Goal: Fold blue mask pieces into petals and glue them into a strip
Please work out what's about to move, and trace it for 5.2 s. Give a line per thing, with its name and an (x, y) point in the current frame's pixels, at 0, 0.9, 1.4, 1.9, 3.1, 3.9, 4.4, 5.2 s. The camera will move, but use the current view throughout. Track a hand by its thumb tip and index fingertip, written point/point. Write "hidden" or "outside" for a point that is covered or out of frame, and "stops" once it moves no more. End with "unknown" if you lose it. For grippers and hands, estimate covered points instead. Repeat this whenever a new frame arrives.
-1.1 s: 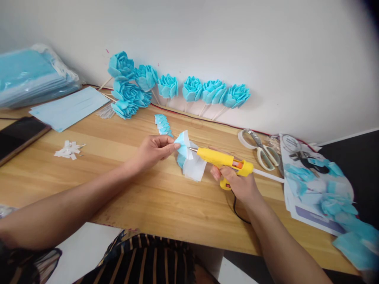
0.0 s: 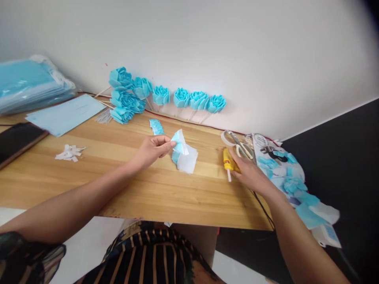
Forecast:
blue mask piece petal: (179, 143) (181, 153) stops
left hand: (178, 143)/(169, 151) (180, 155)/(172, 160) (182, 155)/(174, 161) (180, 154)/(172, 160) (179, 148)/(168, 157) (180, 148)/(167, 157) (180, 149)/(168, 158) (183, 151)/(173, 159)
right hand: (231, 169)/(226, 150) (188, 141)/(182, 132) (183, 152)/(179, 132) (187, 147)/(185, 129) (187, 150)/(180, 135) (185, 151)/(177, 137) (187, 142)/(182, 131) (184, 151)/(177, 139)

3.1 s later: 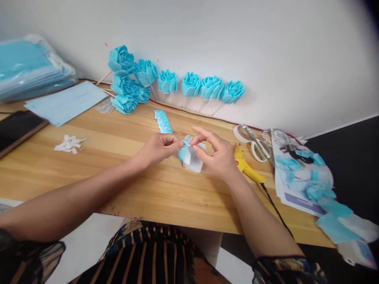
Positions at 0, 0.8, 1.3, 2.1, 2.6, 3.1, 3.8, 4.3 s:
left hand: (186, 144)/(173, 153) (188, 144)/(172, 153) (187, 145)/(173, 154) (190, 148)/(178, 156) (191, 147)/(173, 157) (188, 148)/(179, 157) (183, 136)/(173, 147) (184, 134)/(173, 146)
right hand: (195, 146)/(188, 128) (193, 147)/(185, 130) (196, 137)/(190, 124) (191, 147)/(184, 133) (191, 151)/(184, 133) (191, 148)/(184, 133) (199, 142)/(194, 125) (194, 145)/(183, 148)

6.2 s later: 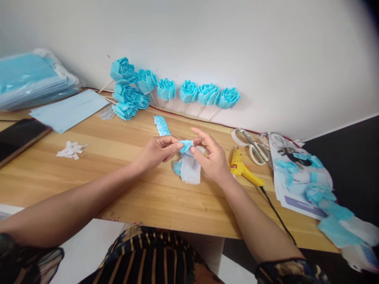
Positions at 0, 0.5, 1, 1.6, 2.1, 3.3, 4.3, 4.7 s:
left hand: (185, 145)/(177, 153) (186, 146)/(179, 151) (187, 147)/(178, 154) (188, 150)/(183, 149) (187, 153)/(181, 152) (184, 144)/(178, 145) (185, 157)/(178, 156) (187, 152)/(182, 151)

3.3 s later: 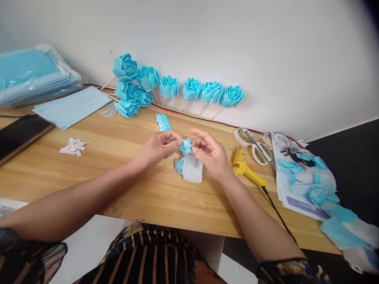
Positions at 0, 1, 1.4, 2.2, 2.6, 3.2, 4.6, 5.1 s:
left hand: (186, 142)/(180, 143) (188, 156)/(180, 155) (189, 151)/(185, 149) (188, 150)/(180, 155) (189, 152)/(181, 157) (188, 151)/(181, 155) (189, 150)/(182, 154) (187, 154)/(178, 158)
right hand: (192, 148)/(189, 131) (195, 145)/(192, 129) (193, 148)/(190, 130) (199, 140)/(195, 127) (192, 148)/(191, 128) (192, 145)/(189, 130) (187, 151)/(184, 133) (187, 151)/(186, 132)

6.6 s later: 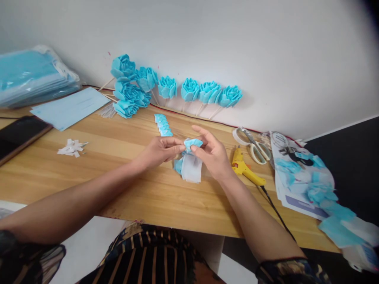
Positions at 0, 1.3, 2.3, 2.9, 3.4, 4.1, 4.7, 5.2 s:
blue mask piece petal: (192, 144) (194, 144) (188, 146) (191, 145) (198, 139) (199, 138) (209, 130) (221, 161)
left hand: (188, 149)/(185, 151) (178, 136)/(168, 152) (185, 150)/(178, 151) (189, 150)/(181, 149) (173, 130)/(172, 135) (178, 129)/(171, 145) (180, 138)/(177, 140) (164, 115)/(155, 141)
right hand: (189, 147)/(191, 127) (191, 145)/(192, 128) (200, 138)/(193, 127) (193, 147)/(190, 128) (201, 139)/(200, 124) (201, 137)/(201, 125) (210, 130)/(209, 117) (224, 161)/(220, 147)

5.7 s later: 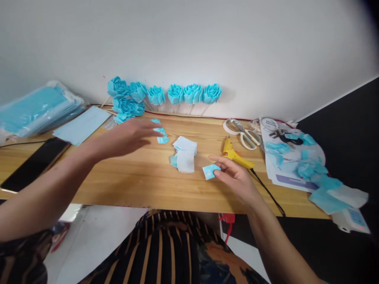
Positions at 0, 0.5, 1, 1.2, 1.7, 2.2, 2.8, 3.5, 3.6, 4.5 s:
yellow hot glue gun: (232, 154) (232, 154) (232, 154) (232, 154) (232, 154) (232, 154) (231, 154) (241, 144) (225, 147) (220, 138)
blue mask piece petal: (211, 171) (196, 186) (200, 177) (203, 175) (203, 176) (202, 176) (218, 163) (218, 163) (218, 163) hidden
strip of blue petals: (160, 133) (160, 133) (160, 133) (163, 136) (163, 135) (175, 143) (185, 161) (184, 159) (186, 160) (192, 141)
right hand: (212, 171)/(208, 159) (198, 186)/(188, 173) (203, 177)/(196, 163) (205, 174)/(198, 160) (205, 174)/(199, 157) (206, 172)/(202, 155) (240, 164)/(233, 145) (229, 150)/(234, 131) (216, 150)/(222, 130) (202, 142)/(218, 116)

